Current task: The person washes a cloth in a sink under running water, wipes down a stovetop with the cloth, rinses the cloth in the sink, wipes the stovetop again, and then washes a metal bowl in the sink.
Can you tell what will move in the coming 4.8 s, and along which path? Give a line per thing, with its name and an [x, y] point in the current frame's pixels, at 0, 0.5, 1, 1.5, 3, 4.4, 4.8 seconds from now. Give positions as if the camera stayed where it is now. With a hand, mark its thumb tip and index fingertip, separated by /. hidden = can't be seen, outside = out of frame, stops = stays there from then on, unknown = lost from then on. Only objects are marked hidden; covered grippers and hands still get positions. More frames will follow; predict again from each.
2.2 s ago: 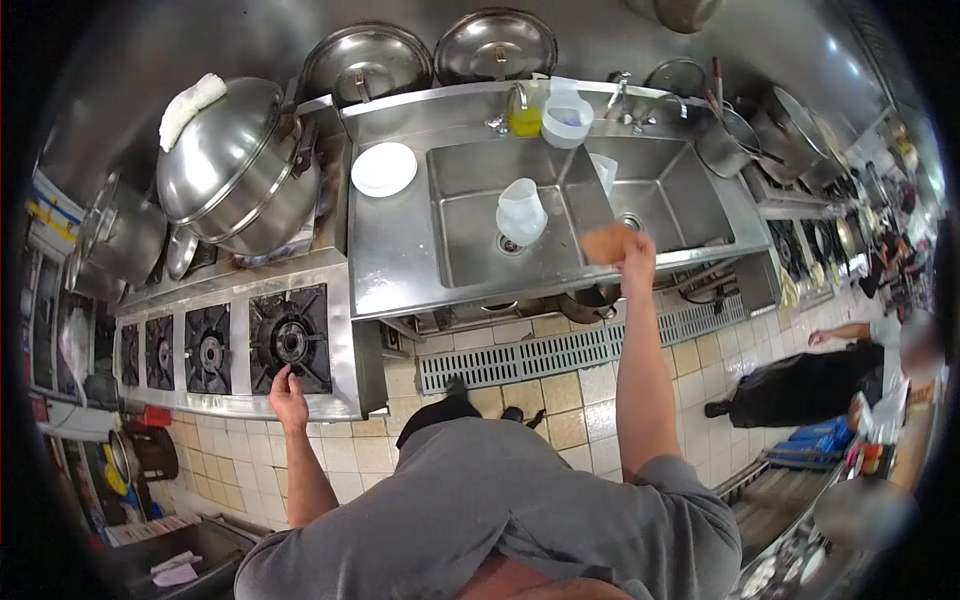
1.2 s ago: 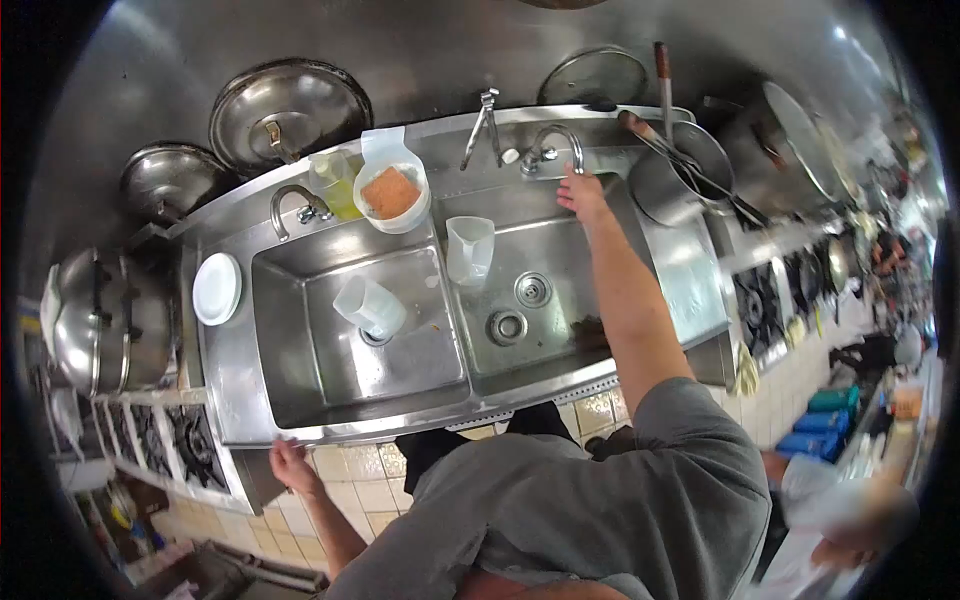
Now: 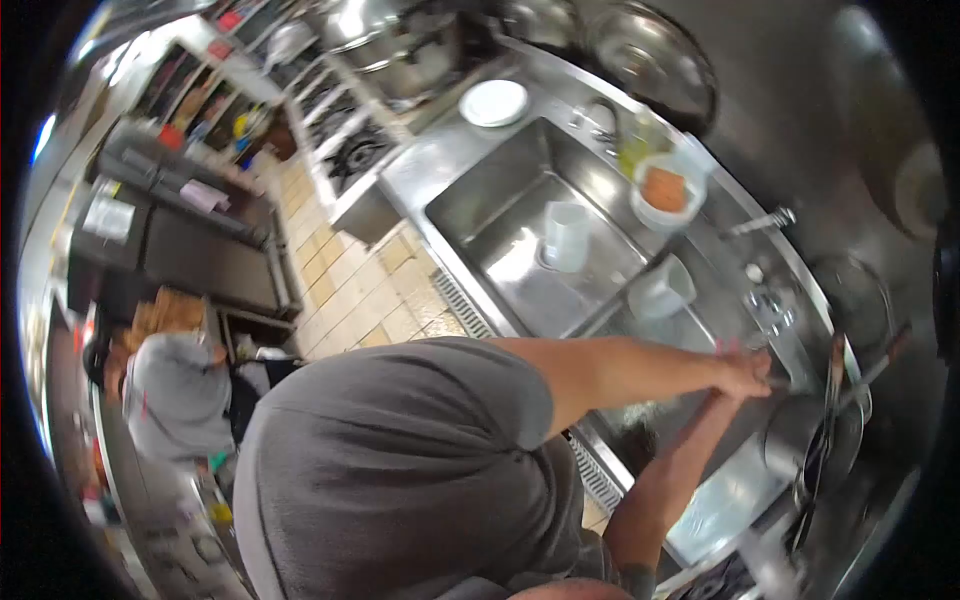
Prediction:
pale yellow cloth: outside outside outside [724, 535] [716, 361] [686, 361] [682, 391]
left hand: [763, 383]/[759, 355] [752, 344]/[747, 350] [733, 366]/[731, 363] [743, 343]/[742, 341] [733, 344]/[739, 335] [704, 342]/[701, 357] [708, 332]/[709, 333]
right hand: [752, 354]/[751, 345] [743, 350]/[750, 345] [697, 528]/[705, 524] [730, 544]/[729, 538] [746, 358]/[748, 355] [705, 366]/[686, 371] [694, 448]/[675, 465]

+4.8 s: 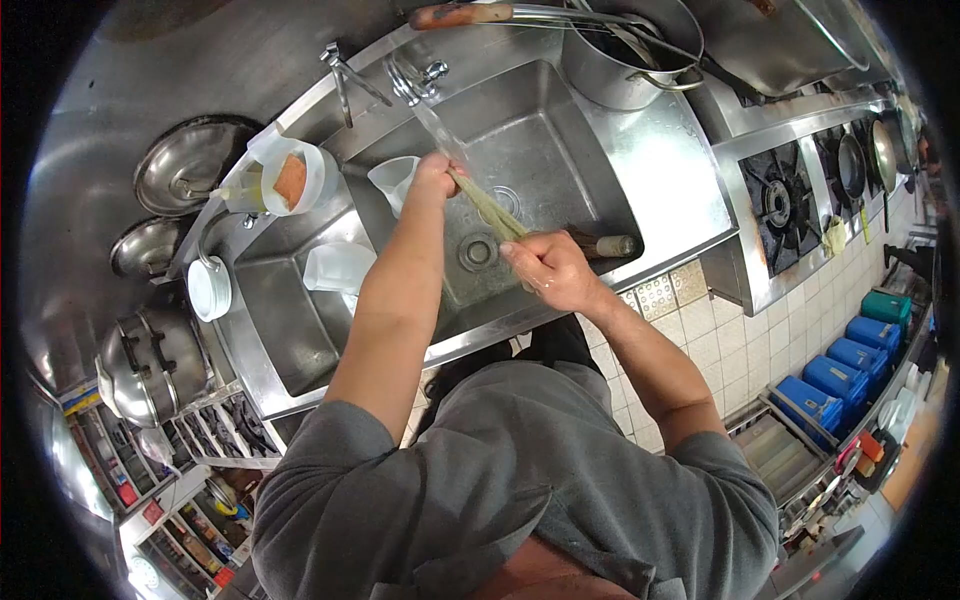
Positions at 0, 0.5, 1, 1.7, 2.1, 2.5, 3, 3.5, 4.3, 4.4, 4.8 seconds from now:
pale yellow cloth: [489, 210] [506, 176] [441, 169] [456, 233] [414, 203] [448, 201] [441, 184] [436, 174] [436, 167] [429, 188] [412, 199]
left hand: [448, 156]/[447, 156] [426, 100]/[433, 108] [408, 149]/[426, 151] [387, 241]/[412, 246] [375, 231]/[399, 230] [453, 156]/[439, 145] [432, 153]/[445, 153] [429, 147]/[439, 137] [455, 167]/[447, 161] [448, 180]/[444, 176] [388, 171]/[387, 182]
right hand: [506, 251]/[531, 273] [536, 205]/[551, 216] [448, 139]/[428, 146] [467, 159]/[472, 160] [424, 144]/[421, 143] [476, 158]/[466, 166] [463, 104]/[453, 102] [423, 115]/[424, 123] [437, 62]/[445, 73] [438, 70]/[452, 89] [449, 174]/[436, 166]

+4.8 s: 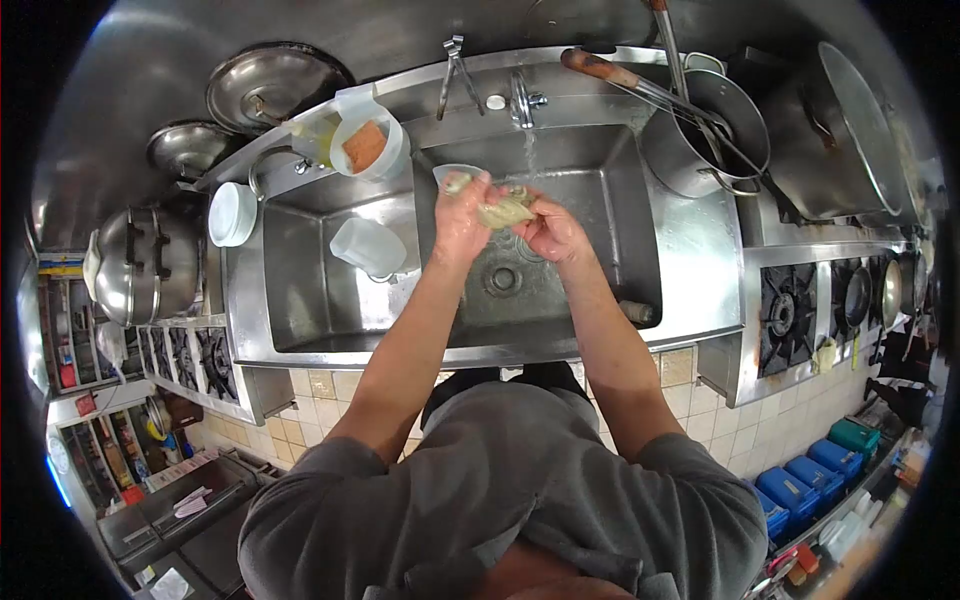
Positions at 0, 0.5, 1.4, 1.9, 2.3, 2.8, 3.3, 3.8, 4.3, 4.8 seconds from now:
pale yellow cloth: [502, 208] [515, 205] [545, 194] [553, 195] [588, 251] [542, 183] [437, 271] [353, 349] [298, 402] [238, 447]
left hand: [484, 175]/[478, 184] [497, 155]/[511, 172] [491, 148]/[509, 165] [527, 116]/[529, 140] [613, 265]/[603, 249] [497, 149]/[505, 162] [578, 137]/[582, 149] [539, 226]/[537, 224] [279, 383]/[291, 375] [236, 452]/[246, 440]
right hand: [527, 199]/[516, 187] [533, 266]/[524, 268] [569, 175]/[573, 146] [584, 180]/[582, 168] [571, 176]/[551, 173] [582, 128]/[565, 136] [479, 243]/[501, 219] [482, 283]/[481, 272] [313, 424]/[306, 421] [244, 451]/[243, 446]

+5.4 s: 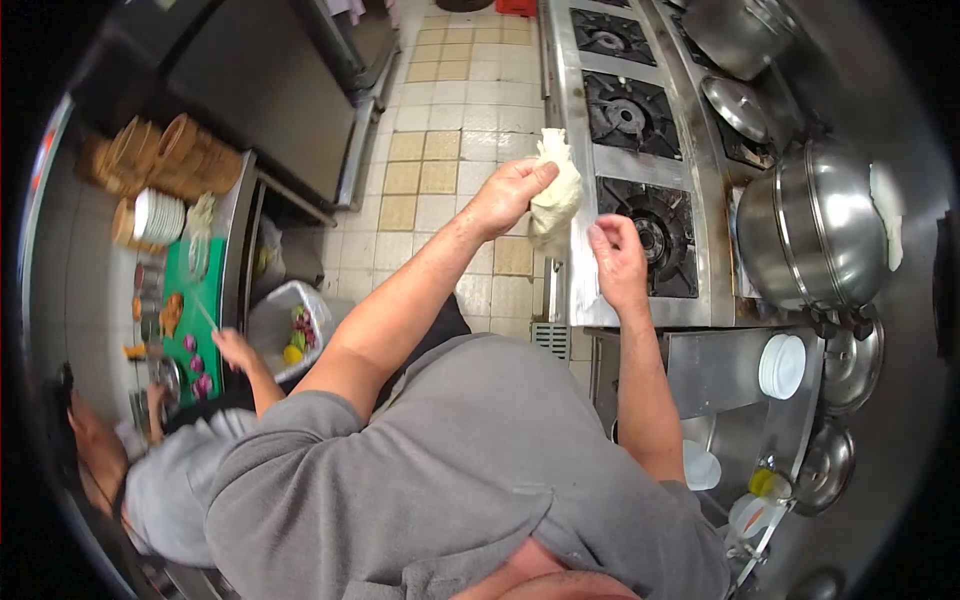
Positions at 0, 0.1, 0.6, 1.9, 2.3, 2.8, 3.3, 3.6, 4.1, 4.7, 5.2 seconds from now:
pale yellow cloth: [555, 187] [549, 152] [542, 124] [572, 60] [514, 68] [607, 96] [697, 299] [723, 322] [717, 214] [672, 50] [646, 7]
left hand: [556, 170]/[567, 188] [552, 146]/[557, 165] [529, 94]/[568, 102] [600, 4]/[602, 11] [529, 22]/[532, 20] [602, 92]/[611, 88] [616, 67]/[635, 70] [446, 28]/[444, 27] [397, 29]/[394, 37] [335, 8]/[329, 19] outside
right hand: [589, 233]/[598, 227] [548, 189]/[563, 172] [574, 164]/[579, 169] [627, 113]/[642, 126] [552, 115]/[557, 131] [613, 158]/[613, 141] [710, 320]/[715, 309] [740, 321]/[725, 335] [729, 200]/[723, 210] [675, 45]/[668, 54] [652, 1]/[645, 6]

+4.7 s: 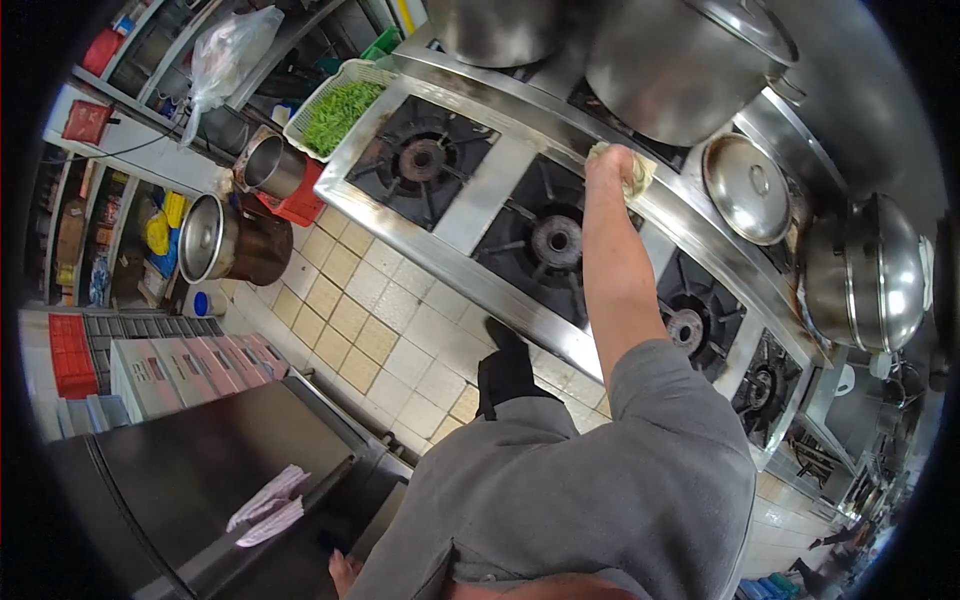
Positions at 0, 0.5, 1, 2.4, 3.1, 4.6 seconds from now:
pale yellow cloth: [630, 169] [492, 99] [394, 53] [448, 68] [547, 125] [328, 158]
left hand: [332, 547]/[339, 546] [232, 358]/[235, 361] [219, 334]/[224, 343] [205, 260]/[209, 261] [195, 251]/[200, 254] [241, 200]/[249, 192]
right hand: [636, 166]/[623, 173] [487, 80]/[485, 98] [399, 47]/[400, 50] [427, 75]/[449, 67] [540, 131]/[553, 118] [307, 178]/[326, 156]

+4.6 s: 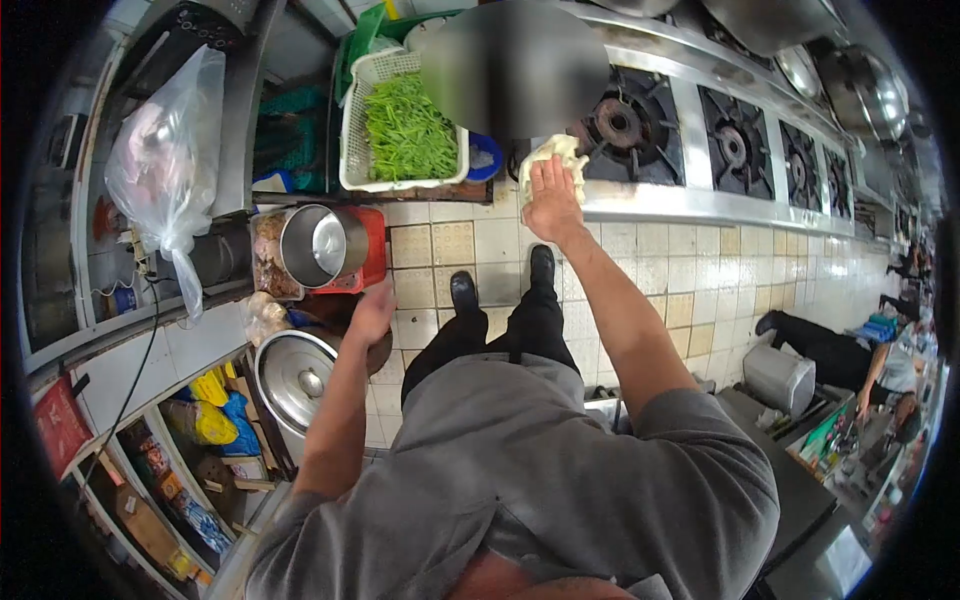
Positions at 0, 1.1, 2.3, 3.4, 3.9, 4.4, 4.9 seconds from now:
pale yellow cloth: [554, 162] [615, 195] [809, 223] [857, 233] [854, 231] [900, 207] [896, 183]
left hand: [393, 300]/[388, 283] [612, 226]/[625, 183] [806, 233]/[816, 217] [856, 238]/[859, 229] [855, 233]/[851, 228] [903, 205]/[898, 197] [895, 173]/[896, 177]
right hand: [534, 200]/[540, 162] [624, 440]/[622, 437] [735, 398]/[728, 398] [857, 295]/[853, 293] [848, 299]/[846, 301] [880, 240]/[875, 238] [899, 189]/[895, 187]

